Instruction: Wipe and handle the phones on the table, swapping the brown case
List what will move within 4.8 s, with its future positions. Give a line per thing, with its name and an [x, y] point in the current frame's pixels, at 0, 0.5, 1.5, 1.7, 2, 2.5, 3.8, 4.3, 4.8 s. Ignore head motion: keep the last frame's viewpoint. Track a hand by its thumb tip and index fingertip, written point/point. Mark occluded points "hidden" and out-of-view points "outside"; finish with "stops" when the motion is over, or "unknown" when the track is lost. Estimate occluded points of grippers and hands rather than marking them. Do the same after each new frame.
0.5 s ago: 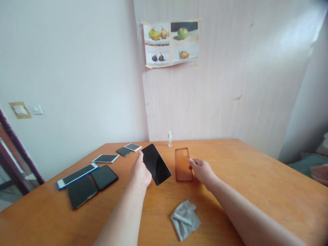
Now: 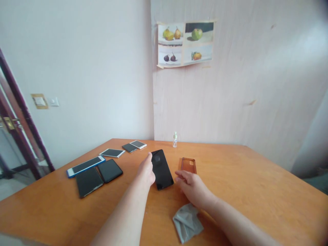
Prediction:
teal smartphone with black screen: [161, 169] [163, 173] [166, 167] [165, 166] [164, 165] [162, 159] [185, 177] [181, 176] [182, 174]
translucent brown phone case: [188, 169] [188, 169] [188, 169] [188, 169] [187, 171] [178, 169] [147, 170] stops
gray cleaning cloth: [188, 222] [188, 222] [188, 222] [188, 222] [188, 222] [188, 222] [188, 222] [187, 222] [196, 175]
left hand: [151, 152]/[156, 155] [162, 157]/[161, 161] [167, 177]/[164, 164] [165, 175]/[162, 161] [165, 174]/[162, 163] [163, 160]/[154, 154] [182, 173]/[178, 168] [171, 168]/[170, 164] [187, 177]/[179, 167]
right hand: [178, 179]/[173, 175] [176, 192]/[167, 179] [197, 164]/[196, 160] [196, 166]/[196, 165] [191, 184]/[192, 180] [187, 180]/[185, 183] [192, 169]/[192, 167] [183, 204]/[190, 200] [198, 173]/[195, 171]

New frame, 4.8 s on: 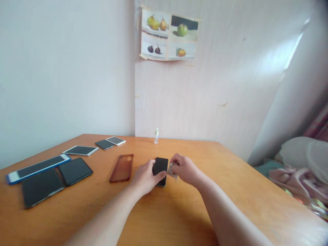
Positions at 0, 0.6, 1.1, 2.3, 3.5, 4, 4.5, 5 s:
gray cleaning cloth: [173, 170] [172, 166] [155, 174] [172, 162] hidden [170, 165] [171, 169] [169, 169]
left hand: [164, 173]/[157, 164] [163, 188]/[157, 163] [156, 182]/[154, 162] [157, 185]/[156, 164] [160, 186]/[154, 158] [159, 184]/[154, 159] [159, 184]/[155, 162] [158, 185]/[153, 159]
right hand: [174, 168]/[172, 167] [175, 164]/[174, 162] [158, 178]/[152, 177] [168, 165]/[166, 163] [163, 171]/[162, 167] [168, 174]/[165, 168] [169, 178]/[166, 173] [167, 174]/[163, 173]

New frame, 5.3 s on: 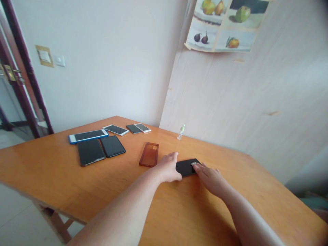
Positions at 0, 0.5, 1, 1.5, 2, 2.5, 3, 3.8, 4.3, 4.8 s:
teal smartphone with black screen: [187, 167] [185, 168] [184, 171] [185, 169] [186, 168] [188, 167] [190, 165] [193, 165] [196, 163] [193, 165]
gray cleaning cloth: [195, 165] [188, 163] [181, 163] [188, 159] [190, 161] [192, 165] [190, 167] [185, 166] [184, 160] [206, 161]
left hand: [181, 179]/[179, 155] [181, 179]/[179, 155] [182, 180]/[179, 152] [182, 179]/[178, 152] [181, 178]/[178, 153] [182, 178]/[179, 156] [181, 178]/[178, 156] [183, 178]/[179, 156] [182, 177]/[179, 155] [183, 173]/[182, 165]
right hand: [195, 169]/[191, 166] [191, 167]/[187, 163] [185, 166]/[180, 162] [190, 165]/[187, 160] [191, 167]/[187, 161] [194, 175]/[188, 166] [196, 181]/[186, 171] [190, 176]/[181, 168] [187, 168]/[181, 160] [209, 163]/[204, 161]

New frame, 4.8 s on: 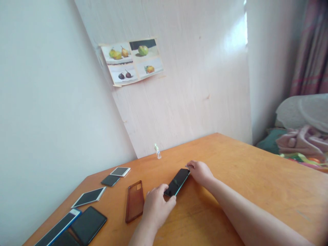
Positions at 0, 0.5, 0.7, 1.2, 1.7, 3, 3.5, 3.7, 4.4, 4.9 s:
left hand: [173, 198]/[170, 189] [169, 188]/[172, 194] [168, 187]/[170, 191] [169, 190]/[171, 192] [169, 190]/[171, 193] [170, 189]/[170, 195] [170, 189]/[171, 195] [169, 189]/[171, 193] [170, 189]/[172, 192] [168, 187]/[168, 193]
right hand: [191, 168]/[187, 168] [187, 163]/[184, 164] [188, 163]/[185, 164] [178, 176]/[174, 179] [175, 178]/[171, 183] [184, 166]/[180, 165] [185, 165]/[181, 165] [176, 176]/[172, 177] [173, 180]/[166, 180] [188, 169]/[188, 175]

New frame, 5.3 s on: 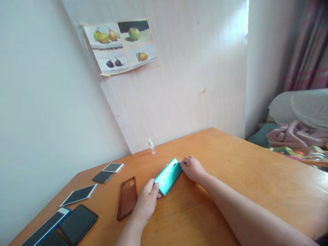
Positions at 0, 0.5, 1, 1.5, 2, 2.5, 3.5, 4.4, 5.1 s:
gray cleaning cloth: [181, 165] [180, 165] [166, 175] [167, 170] [172, 163] [173, 163] [177, 165] [170, 172] [177, 167]
left hand: [161, 183]/[162, 187] [167, 190]/[159, 178] [170, 193]/[162, 182] [168, 192]/[161, 183] [169, 194]/[162, 183] [167, 194]/[161, 182] [166, 193]/[160, 182] [163, 193]/[158, 192] [164, 193]/[162, 188]
right hand: [183, 164]/[183, 168] [181, 166]/[180, 167] [168, 178]/[165, 181] [169, 179]/[163, 174] [171, 175]/[168, 166] [171, 176]/[169, 166] [176, 175]/[173, 166] [173, 181]/[167, 174] [178, 173]/[174, 168]

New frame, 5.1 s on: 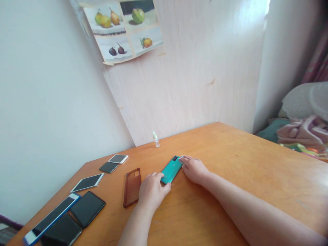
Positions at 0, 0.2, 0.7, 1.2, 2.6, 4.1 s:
gray cleaning cloth: [181, 160] [181, 157] [185, 151] [168, 171] [184, 153] [183, 164]
left hand: [168, 184]/[166, 179] [168, 182]/[166, 179] [165, 175]/[168, 174] [165, 176]/[169, 174] [165, 175]/[168, 176] [174, 190]/[165, 183]
right hand: [183, 166]/[178, 161] [183, 160]/[179, 159] [186, 152]/[183, 153] [171, 168]/[167, 172] [185, 153]/[181, 152] [186, 157]/[184, 158]

